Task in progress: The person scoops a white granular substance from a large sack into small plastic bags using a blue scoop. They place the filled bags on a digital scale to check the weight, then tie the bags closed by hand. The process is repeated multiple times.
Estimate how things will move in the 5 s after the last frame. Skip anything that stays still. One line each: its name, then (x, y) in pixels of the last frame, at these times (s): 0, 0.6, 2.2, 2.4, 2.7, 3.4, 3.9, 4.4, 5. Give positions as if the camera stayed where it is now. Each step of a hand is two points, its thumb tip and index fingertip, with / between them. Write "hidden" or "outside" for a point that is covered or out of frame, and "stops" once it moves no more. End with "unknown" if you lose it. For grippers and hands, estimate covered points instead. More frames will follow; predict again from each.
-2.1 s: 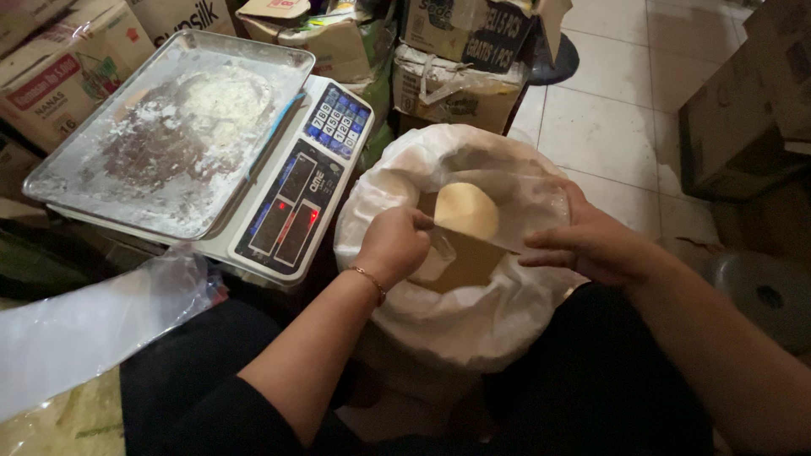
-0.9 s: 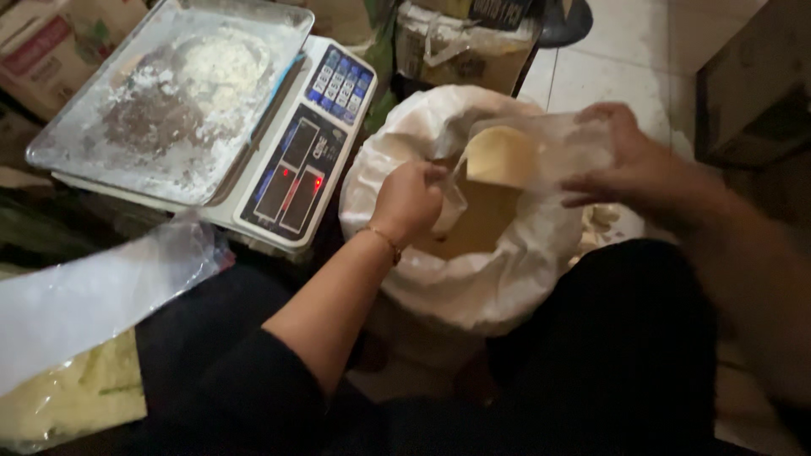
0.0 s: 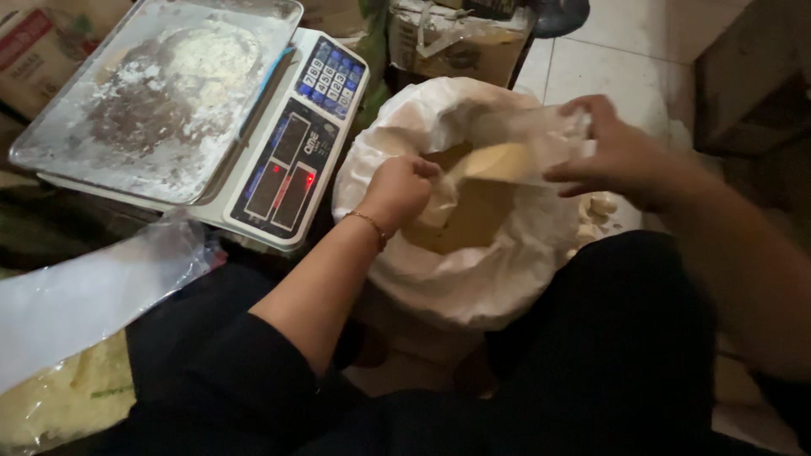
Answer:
small clear plastic bag of pale granules: (494, 162) (445, 205) (165, 58) (180, 65) (177, 96) (184, 111) stops
left hand: (423, 184)/(440, 172) (444, 172)/(449, 164) (120, 78)/(142, 99) (121, 102)/(118, 99) (114, 131)/(112, 113) (379, 211)/(357, 148) (423, 269)/(434, 239) (392, 240)/(393, 198) (384, 231)/(381, 189)
right hand: (547, 172)/(567, 117) (474, 206)/(471, 192) unknown

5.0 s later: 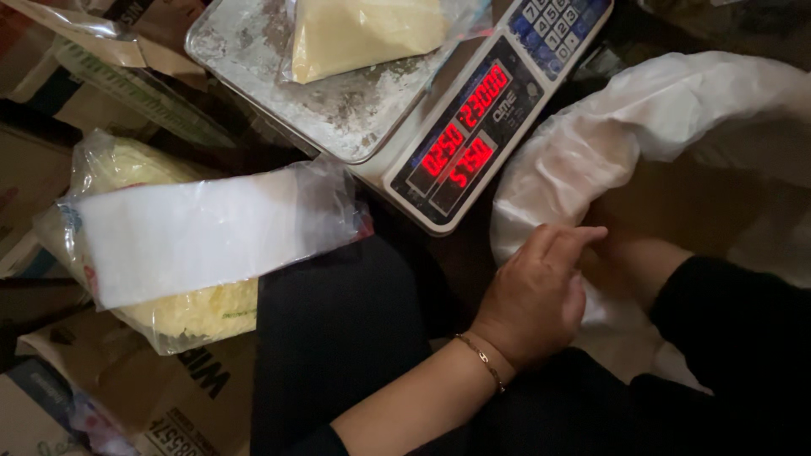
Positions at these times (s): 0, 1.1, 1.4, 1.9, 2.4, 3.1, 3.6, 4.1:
blue plastic scoop: hidden (605, 229) (702, 234) (618, 24) (482, 37) (804, 163) (806, 266) (691, 229)
left hand: (577, 279)/(599, 226) (584, 325)/(621, 289) (555, 301)/(601, 262) (493, 279)/(520, 241) (486, 267)/(507, 229) (487, 263)/(512, 231) (499, 269)/(529, 245) (433, 205)/(450, 163)
right hand: (517, 190)/(517, 190) (655, 256)/(641, 242) (733, 273)/(703, 281) (699, 21)/(684, 21) outside outside outside (732, 241)/(724, 219)

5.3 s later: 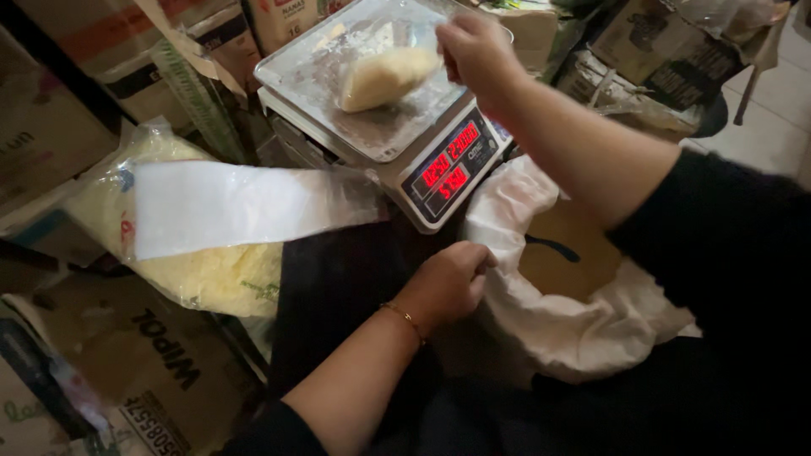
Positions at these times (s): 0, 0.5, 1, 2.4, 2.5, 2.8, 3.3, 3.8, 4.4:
small clear plastic bag of pale granules: (390, 76) (525, 160) (565, 289) (585, 320) (583, 317) (585, 312) (587, 303) (590, 328) hidden
left hand: (481, 274)/(488, 264) (468, 210)/(463, 197) (581, 242)/(572, 227) (640, 278)/(627, 265) (643, 281)/(621, 253) (622, 323)/(626, 266) (609, 284)/(602, 286) (607, 231)/(606, 254) (609, 247)/(612, 247)
right hand: (441, 35)/(446, 54) (587, 65)/(577, 75) (605, 280)/(615, 268) (608, 289)/(602, 280) (607, 281)/(603, 278) (602, 292)/(608, 283) (636, 261)/(635, 259) (614, 289)/(585, 240) (559, 258)/(567, 242)

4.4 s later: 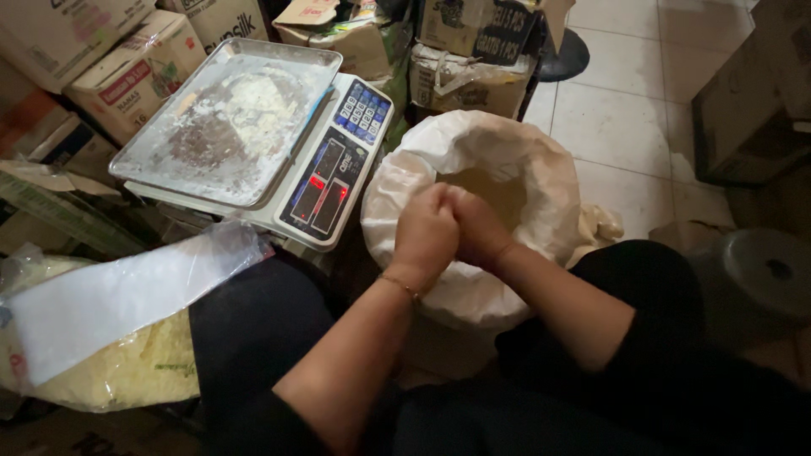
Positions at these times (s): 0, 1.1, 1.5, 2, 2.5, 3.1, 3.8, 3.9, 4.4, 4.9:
small clear plastic bag of pale granules: hidden (442, 236) (428, 254) (422, 260) (415, 249) (543, 85) (426, 237) (426, 235) (427, 265) (433, 264)
left hand: (450, 197)/(457, 196) (461, 184)/(462, 172) (462, 207)/(470, 209) (442, 209)/(438, 215) (434, 219)/(423, 207) (445, 88)/(454, 80) (423, 188)/(422, 189) (425, 197)/(426, 201) (429, 213)/(427, 210) (432, 215)/(424, 211)
right hand: (431, 223)/(435, 207) (453, 188)/(447, 196) (449, 167)/(443, 184) (453, 176)/(456, 155) (459, 200)/(468, 217) (448, 129)/(438, 150) (430, 190)/(433, 188) (430, 193)/(434, 192) (430, 215)/(435, 211) (435, 218)/(438, 208)

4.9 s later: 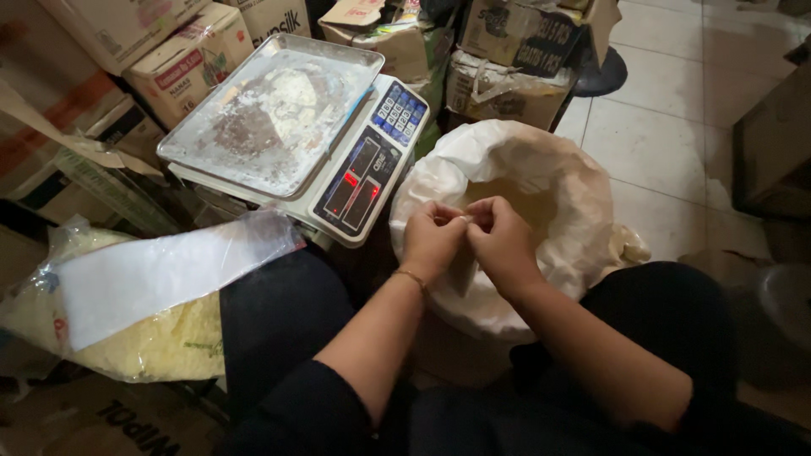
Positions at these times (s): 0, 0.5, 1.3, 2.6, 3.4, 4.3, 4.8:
small clear plastic bag of pale granules: (463, 269) (466, 273) (457, 271) (461, 273) (530, 218) (628, 204) hidden
left hand: (465, 219)/(458, 215) (472, 231)/(462, 216) (459, 227)/(457, 219) (463, 234)/(471, 238) (520, 163)/(536, 162) (469, 249)/(475, 245) (463, 239)/(470, 231)
right hand: (470, 223)/(473, 213) (475, 235)/(472, 231) (471, 236)/(472, 227) (470, 226)/(471, 240) (537, 216)/(521, 206) (636, 213)/(640, 221) (625, 154)/(633, 141)

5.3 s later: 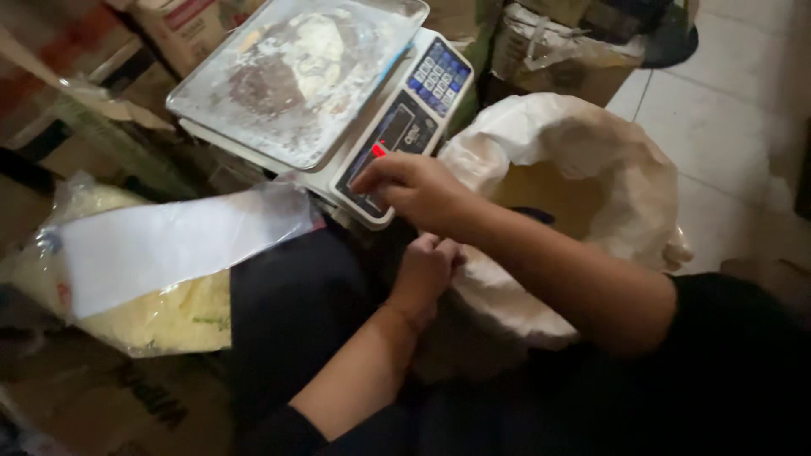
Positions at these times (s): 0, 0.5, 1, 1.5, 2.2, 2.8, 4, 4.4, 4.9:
empty clear plastic bag: hidden (280, 216) (356, 181) (497, 191) (473, 233) (493, 228) hidden hidden hidden
left hand: (457, 245)/(461, 248) (463, 240)/(461, 224) (404, 205)/(411, 185) (411, 181)/(423, 185) (478, 204)/(466, 223) (487, 216)/(474, 238) (453, 265)/(484, 259) (467, 259)/(489, 254) (462, 254)/(485, 246)
right hand: (388, 193)/(364, 190) (311, 210)/(323, 221) (423, 146)/(423, 154) (592, 179)/(585, 170) (484, 227)/(485, 216) (499, 237)/(508, 204) (526, 250)/(535, 252) (490, 256)/(498, 253) (505, 254)/(511, 249)

